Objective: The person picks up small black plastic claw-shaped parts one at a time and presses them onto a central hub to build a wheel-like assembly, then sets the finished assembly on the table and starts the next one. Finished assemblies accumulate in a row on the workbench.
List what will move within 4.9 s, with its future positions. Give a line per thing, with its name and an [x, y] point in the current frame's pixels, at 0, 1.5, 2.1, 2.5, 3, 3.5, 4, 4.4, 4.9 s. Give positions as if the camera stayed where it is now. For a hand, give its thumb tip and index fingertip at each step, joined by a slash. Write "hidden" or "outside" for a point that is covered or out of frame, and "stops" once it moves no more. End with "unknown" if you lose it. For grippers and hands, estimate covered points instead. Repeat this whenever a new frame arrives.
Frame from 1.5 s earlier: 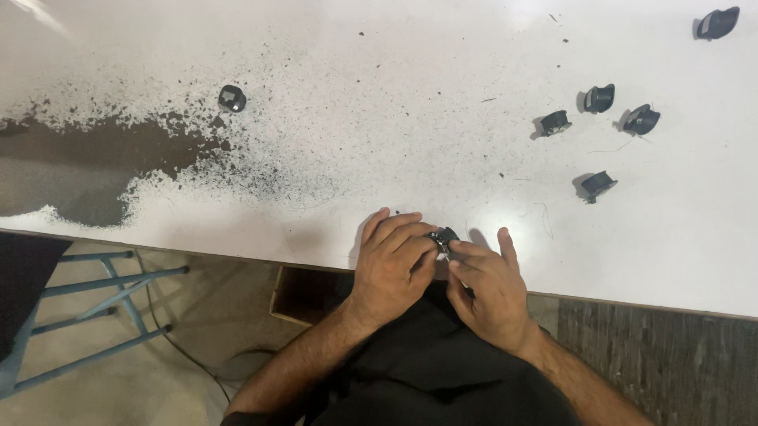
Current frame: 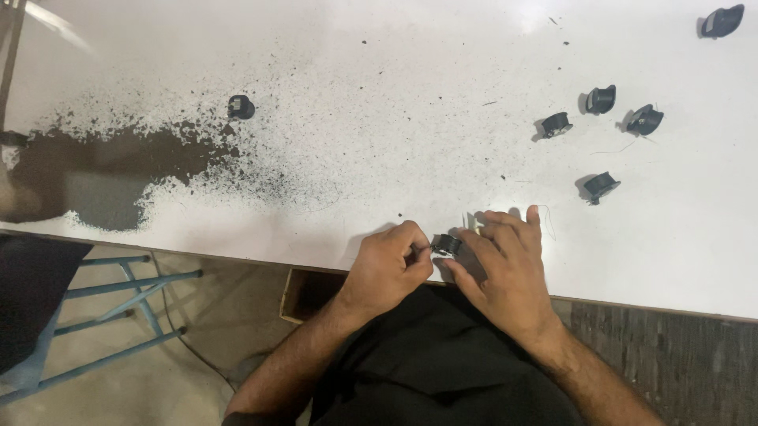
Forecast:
black plastic bobbin part: [445, 244] [632, 116] stops
black plastic bobbin part: [240, 108] [366, 178] [457, 241] stops
small craft knife: [473, 224] [502, 218] [503, 223] [472, 272] [468, 270] [463, 268] [487, 219] [477, 223] [477, 224]
left hand: [429, 256]/[420, 253] [368, 190]/[364, 166] [442, 255]/[440, 249] [444, 256]/[443, 248] [444, 251]/[441, 248] [440, 255]/[443, 250] [433, 248]/[433, 227] [440, 247]/[435, 240] [441, 245]/[442, 236]
right hand: [455, 267]/[463, 237] [502, 240]/[496, 228] [469, 263]/[479, 236] [463, 271]/[469, 258] unknown

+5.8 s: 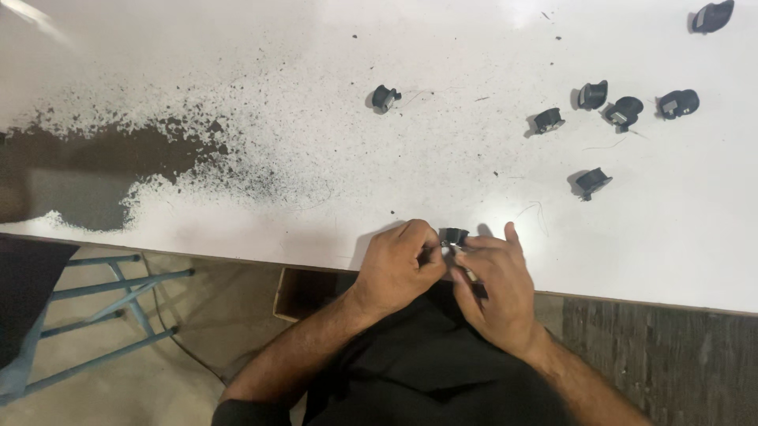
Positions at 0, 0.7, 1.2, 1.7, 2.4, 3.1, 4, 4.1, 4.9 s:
black plastic bobbin part: [452, 239] [604, 134] stops
black plastic bobbin part: [384, 97] [384, 97] [434, 216] [449, 236] stops
small craft knife: [468, 271] [530, 217] [488, 204] [472, 220] [464, 268] [463, 269] [458, 269] [462, 268] [473, 221]
left hand: [439, 252]/[428, 249] [392, 152]/[372, 112] [430, 230]/[429, 213] [430, 259]/[445, 241] [436, 251]/[433, 246] [437, 250]/[437, 244] [433, 249]/[434, 246] [432, 252]/[432, 251] [425, 250]/[427, 244]
right hand: [457, 271]/[459, 256] [523, 224]/[531, 212] [458, 253]/[471, 217] [452, 258]/[465, 232] [456, 268]/[463, 256] [455, 269]/[460, 261] [455, 270]/[452, 261] [456, 272]/[455, 262] [451, 259]/[460, 234]

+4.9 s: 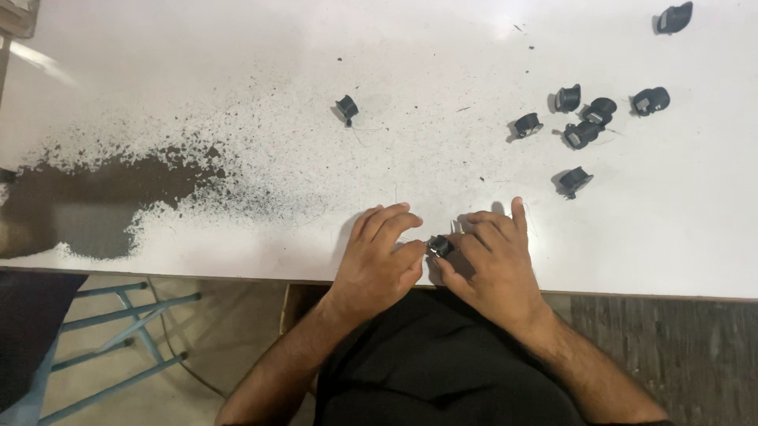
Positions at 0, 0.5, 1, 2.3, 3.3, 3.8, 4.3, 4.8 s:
black plastic bobbin part: [441, 246] [441, 249] [443, 249] [563, 158] stops
black plastic bobbin part: [347, 108] [347, 108] [347, 108] hidden [452, 244] [451, 241] [444, 243] [444, 241]
small craft knife: [463, 226] [464, 227] [457, 278] [459, 226] [473, 220] [468, 220] [476, 259] [460, 271]
left hand: [418, 257]/[419, 250] [423, 256]/[416, 253] [430, 259]/[419, 258] [419, 233]/[410, 222] [445, 262]/[448, 233] [443, 265]/[445, 256] [436, 279]/[423, 256] [433, 255]/[429, 252]
right hand: [444, 265]/[451, 239] [449, 269]/[453, 241] [449, 277]/[453, 266] [452, 267]/[449, 238] [464, 268]/[462, 232] [457, 263]/[461, 233] [466, 266]/[473, 250] [452, 271]/[456, 260]

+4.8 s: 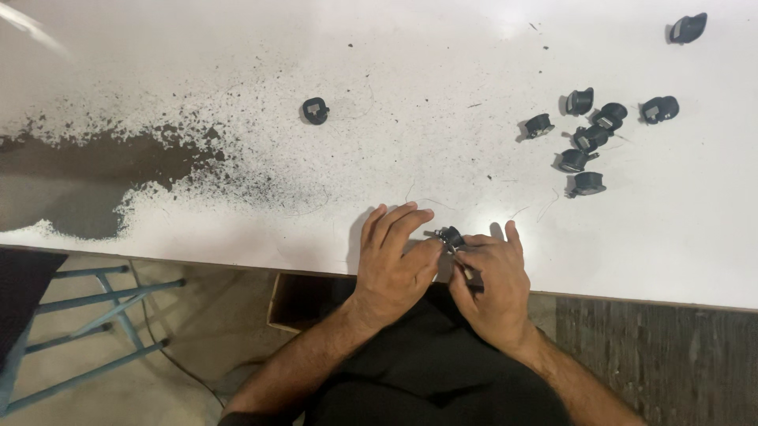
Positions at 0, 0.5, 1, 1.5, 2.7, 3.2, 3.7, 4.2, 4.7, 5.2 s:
black plastic bobbin part: [449, 238] [450, 239] [448, 241] [444, 240] [449, 244] [449, 247] [449, 249] [453, 248] [515, 198] [560, 160]
black plastic bobbin part: hidden hidden hidden hidden [414, 131] [414, 131] [414, 131] [414, 131] [414, 131] [439, 209]
small craft knife: [464, 269] [466, 271] [461, 272] [455, 267] [474, 227] [474, 228] [474, 230] [463, 275] [522, 222] [480, 218]
left hand: [437, 251]/[435, 248] [437, 250]/[434, 248] [433, 255]/[436, 253] [432, 256]/[431, 247] [426, 252]/[422, 247] [430, 255]/[428, 247] [433, 251]/[427, 248] [438, 257]/[429, 254] [442, 210]/[437, 194] [446, 223]/[432, 208]
right hand: [455, 268]/[461, 258] [455, 268]/[460, 259] [454, 271]/[456, 264] [461, 270]/[456, 257] [453, 265]/[464, 238] [453, 267]/[464, 240] [455, 269]/[463, 242] [455, 277]/[460, 264] [512, 224]/[517, 211] [491, 246]/[475, 229]

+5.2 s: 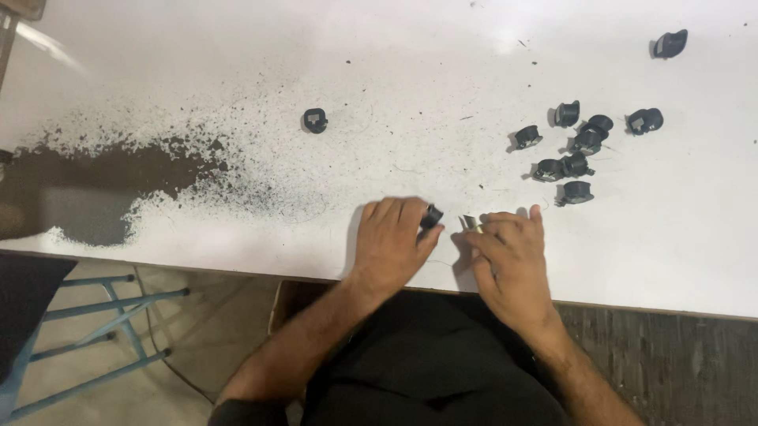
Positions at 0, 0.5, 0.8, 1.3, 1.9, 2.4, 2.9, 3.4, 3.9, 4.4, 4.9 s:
black plastic bobbin part: [431, 217] [439, 238] [440, 238] [437, 237] [436, 239] [433, 238] [430, 240] [436, 242] [438, 246] [439, 249] [588, 166]
small craft knife: [471, 225] [459, 221] [462, 223] [455, 269] [454, 272] [448, 271] [463, 216] [456, 224] [460, 224] [455, 278] [570, 196]
left hand: [438, 230]/[425, 215] [422, 262]/[427, 244] [425, 253]/[425, 243] [426, 254]/[424, 247] [424, 252]/[422, 249] [422, 254]/[422, 256] [415, 250]/[415, 233] [419, 252]/[419, 247] [422, 255]/[411, 253] [426, 259]/[417, 257] [368, 193]/[364, 194]
right hand: [482, 252]/[467, 236] [437, 260]/[447, 231] [443, 258]/[453, 234] [447, 269]/[451, 255] [444, 271]/[446, 260] [444, 270]/[440, 261] [447, 255]/[451, 231] [437, 260]/[447, 235] [444, 264]/[451, 242] [445, 274]/[449, 264] [551, 199]/[563, 191]

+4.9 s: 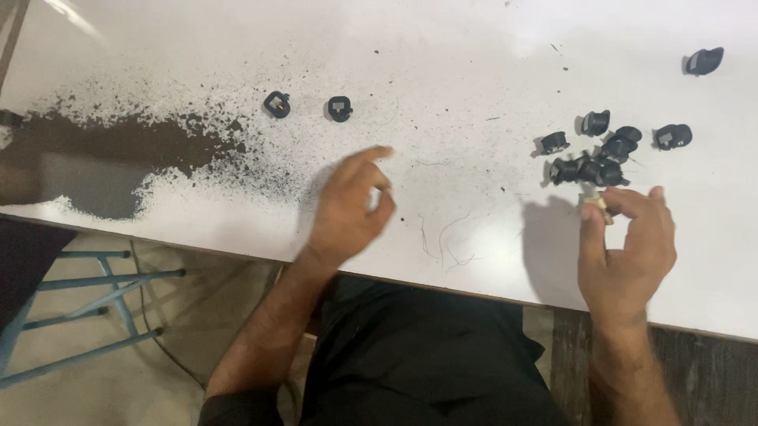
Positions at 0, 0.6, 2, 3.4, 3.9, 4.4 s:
black plastic bobbin part: [340, 109] [340, 99] [453, 247] [445, 248] stops
small craft knife: [597, 206] [440, 275] [476, 251] [442, 271] stops
left hand: [391, 187]/[387, 188] [319, 112]/[357, 97] [441, 257]/[440, 252] [432, 265]/[433, 257] stops
right hand: [577, 208]/[590, 201] [438, 284]/[436, 272] [475, 266]/[485, 248] [448, 285]/[456, 282] [449, 281]/[454, 279] [448, 278]/[450, 274]

